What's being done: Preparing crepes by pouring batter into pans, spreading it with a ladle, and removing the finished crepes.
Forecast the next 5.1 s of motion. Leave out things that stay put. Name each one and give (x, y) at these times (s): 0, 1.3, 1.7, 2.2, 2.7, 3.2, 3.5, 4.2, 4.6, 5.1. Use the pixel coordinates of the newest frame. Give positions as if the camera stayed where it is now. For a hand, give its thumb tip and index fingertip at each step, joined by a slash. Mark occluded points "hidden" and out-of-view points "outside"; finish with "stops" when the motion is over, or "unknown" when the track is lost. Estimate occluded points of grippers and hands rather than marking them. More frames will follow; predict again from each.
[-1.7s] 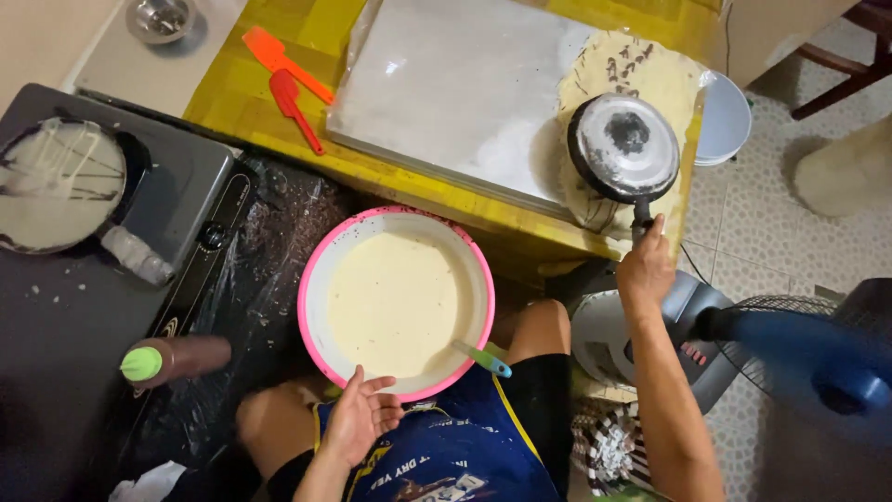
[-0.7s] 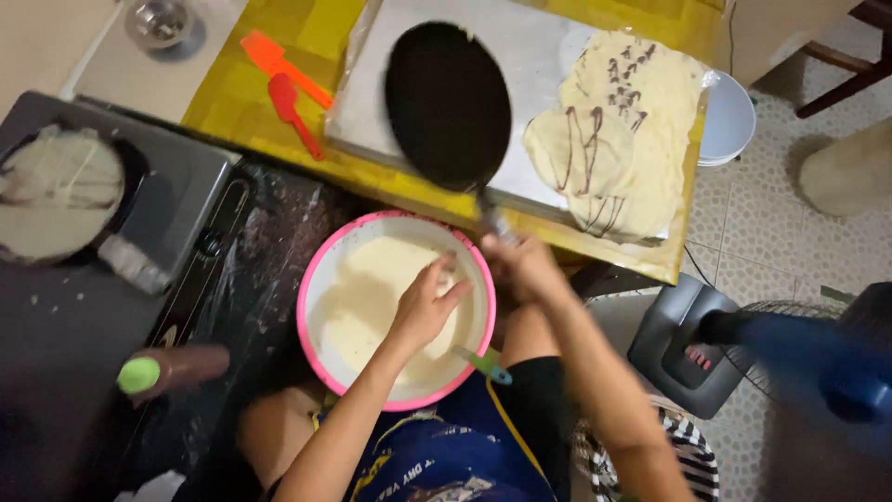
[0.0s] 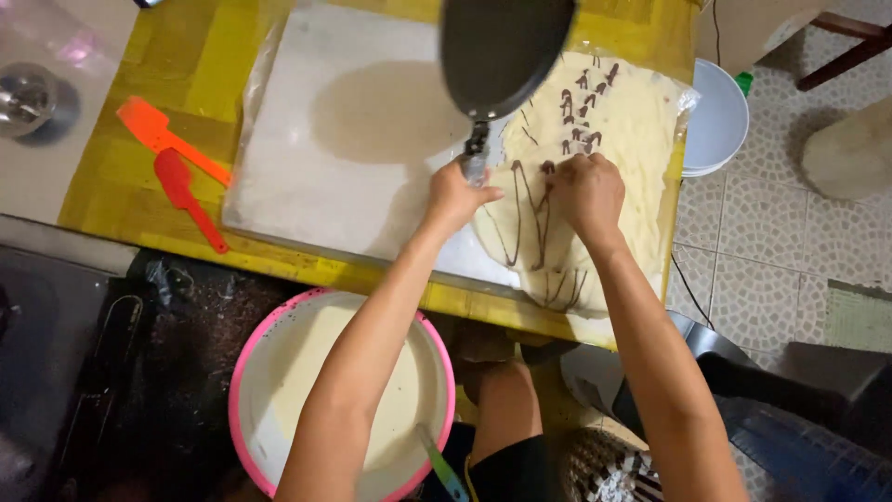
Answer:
black frying pan with wrapped handle: (505, 42) (443, 89) outside outside (336, 436) (351, 441) (222, 452) outside (271, 440) (269, 419)
metal ladle with green handle: (436, 457) (436, 457) (436, 457) (436, 457) (436, 457) (436, 457) (436, 457) (429, 429) (425, 414) (392, 452)
chocolate squeeze bottle with green cap: outside outside outside (122, 481) outside outside (344, 412) (169, 476) outside outside
crepe with chocolate drizzle: (532, 212) (564, 225) stops
left hand: (505, 194)/(481, 172) (463, 295)/(440, 287) outside outside outside outside outside outside outside outside
right hand: (555, 179)/(564, 171) (596, 299)/(622, 272) (285, 478)/(262, 416) (102, 501)/(112, 456) outside/(389, 478) outside/(424, 468) (298, 446)/(344, 378) (285, 467)/(275, 436) (475, 399)/(477, 395) (478, 440)/(478, 410)

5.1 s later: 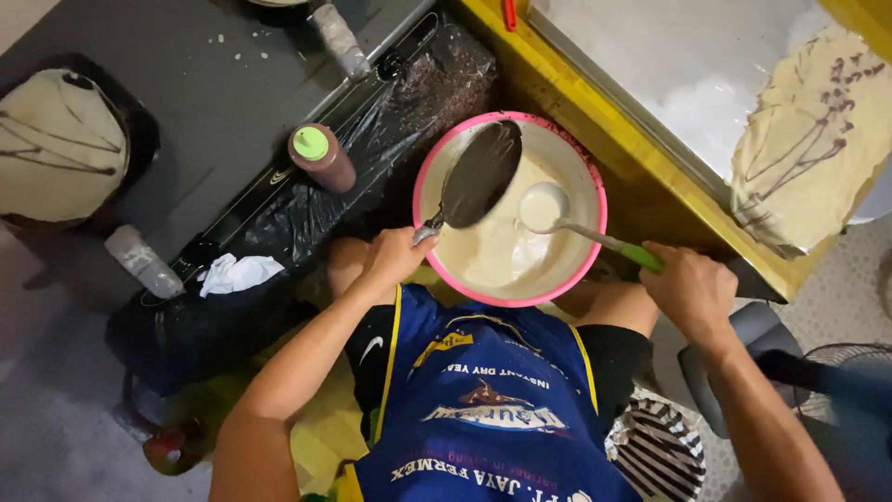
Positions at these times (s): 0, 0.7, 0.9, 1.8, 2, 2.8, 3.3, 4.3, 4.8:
black frying pan with wrapped handle: (481, 174) (465, 157) (479, 161) (533, 193) (531, 192) (502, 165) (513, 186) (426, 99) (73, 143)
black frying pan with wrapped handle: (53, 146) (53, 146) (53, 146) (53, 146) (53, 146) (53, 146) (53, 146) (24, 134) (286, 19)
metal ladle with green handle: (592, 234) (567, 166) (563, 170) (588, 193) (613, 191) (620, 203) (558, 279) (571, 286) (571, 286)
left hand: (438, 239)/(417, 250) (437, 228)/(439, 254) (461, 255)/(469, 274) (483, 258)/(468, 270) (483, 270)/(473, 285) (462, 252)/(448, 264) (431, 252)/(422, 250) (344, 218)/(351, 230) (147, 217)/(178, 231)
right hand: (642, 271)/(648, 253) (617, 225)/(616, 196) (621, 227)/(613, 200) (611, 249)/(627, 225) (641, 253)/(659, 227) (651, 271)/(667, 247) (575, 305)/(574, 297) (49, 231)/(63, 249) (400, 188)/(393, 185)

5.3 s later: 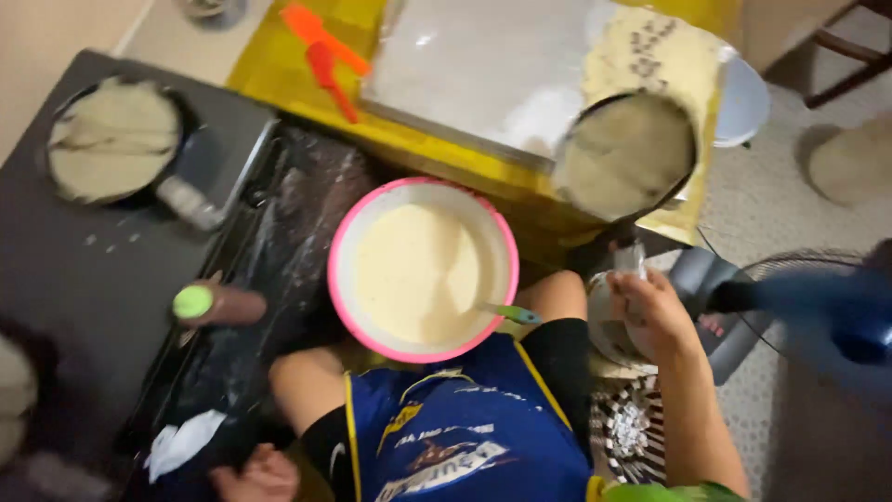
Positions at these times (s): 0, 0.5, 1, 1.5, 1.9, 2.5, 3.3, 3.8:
black frying pan with wrapped handle: (626, 156) (662, 108) (318, 170) (23, 478) (278, 306) (443, 261) (101, 368) (339, 262)
chocolate squeeze bottle with green cap: (220, 304) (220, 304) (220, 304) (215, 298) (390, 295) (528, 267) (215, 289) (227, 297)
left hand: (248, 454)/(255, 460) (326, 360)/(351, 373) (440, 323)/(405, 280) (224, 497)/(219, 500) (328, 409)/(328, 432) (436, 357)/(429, 372) (243, 454)/(247, 460) (355, 365)/(347, 389)
right hand: (619, 279)/(617, 272) (693, 210)/(703, 184) (435, 277)/(409, 297) (212, 335)/(221, 261) (347, 313)/(365, 260) (491, 292)/(512, 248) (198, 327)/(198, 270) (528, 303)/(535, 298)

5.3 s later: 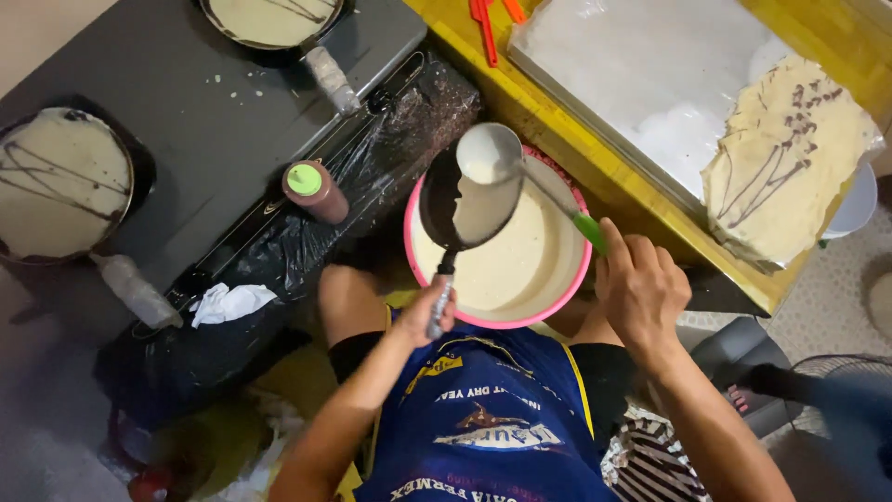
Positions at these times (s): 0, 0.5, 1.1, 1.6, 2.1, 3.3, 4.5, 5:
black frying pan with wrapped handle: (471, 192) (513, 208) (526, 218) (544, 220) (491, 207) (411, 72) (271, 10) (271, 10)
black frying pan with wrapped handle: (272, 10) (272, 10) (272, 10) (272, 10) (272, 10) outside (776, 200) (667, 101)
metal ladle with green handle: (552, 194) (549, 210) (604, 218) (584, 207) (553, 300) (555, 313) stops
left hand: (444, 275)/(453, 296) (477, 258)/(472, 283) (476, 299)/(469, 312) (494, 309)/(486, 321) (422, 279)/(402, 284) (400, 186)/(407, 207) (453, 248)/(479, 273) (554, 288)/(542, 246)
right hand: (615, 252)/(606, 222) (603, 273)/(603, 244) (636, 285)/(645, 257) (626, 274)/(635, 248) (560, 320)/(569, 317) (325, 43)/(321, 49) (755, 305)/(778, 285) (633, 243)/(603, 258)

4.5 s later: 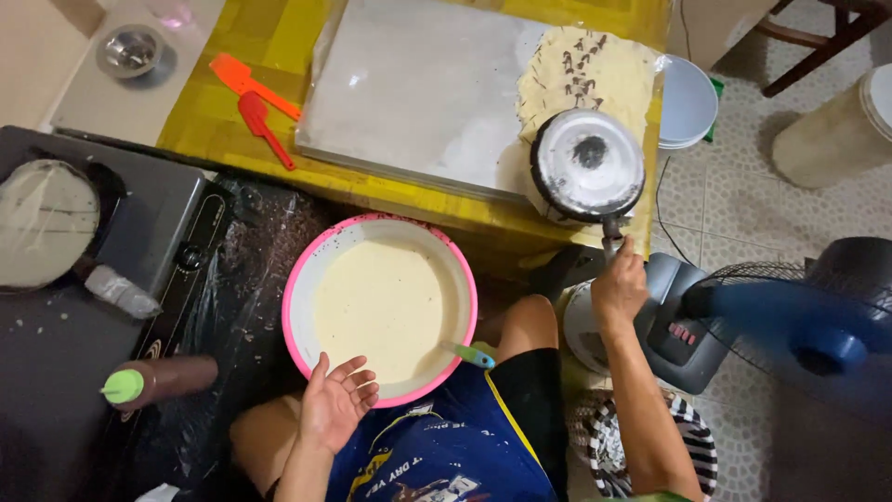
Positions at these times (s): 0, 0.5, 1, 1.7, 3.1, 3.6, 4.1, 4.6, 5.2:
black frying pan with wrapped handle: (588, 165) (415, 151) outside (334, 357) (220, 345) (338, 303) (320, 300) (289, 293) (291, 274)
metal ladle with green handle: (466, 353) (466, 353) (466, 353) (466, 353) hidden (452, 312) (445, 307) (375, 281) (346, 325)
chocolate squeeze bottle with green cap: (162, 381) (162, 381) (162, 381) (397, 320) hidden (176, 364) stops
left hand: (324, 355)/(365, 361) (418, 354)/(394, 317) outside (370, 428)/(374, 437) (309, 456)/(315, 473) (342, 385)/(330, 408) (328, 361)/(327, 382) (307, 351)/(324, 374) (359, 360)/(368, 371)
right hand: (624, 261)/(631, 235) (461, 281)/(450, 302) (212, 391)/(205, 314) (384, 355)/(386, 308) (393, 330)/(386, 321) (497, 314)/(496, 304) (529, 319)/(512, 296) (472, 294)/(443, 275) (470, 327)/(429, 314)

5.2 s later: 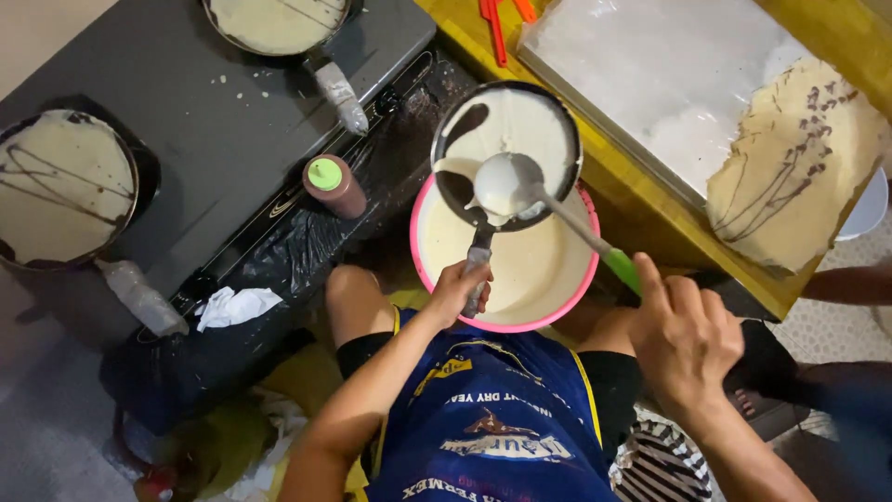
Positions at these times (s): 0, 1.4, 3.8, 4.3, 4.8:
black frying pan with wrapped handle: (59, 188) (59, 188) (646, 188) (796, 220) (854, 139)
black frying pan with wrapped handle: (506, 155) (515, 205) (171, 192) hidden hidden
metal ladle with green handle: (571, 223) (611, 239) (580, 315) stops
left hand: (489, 266)/(486, 281) (464, 282)/(445, 283) unknown
right hand: (676, 284)/(639, 253) (637, 295)/(649, 266) (673, 310)/(658, 322) (757, 330)/(794, 308) (767, 264)/(815, 247)

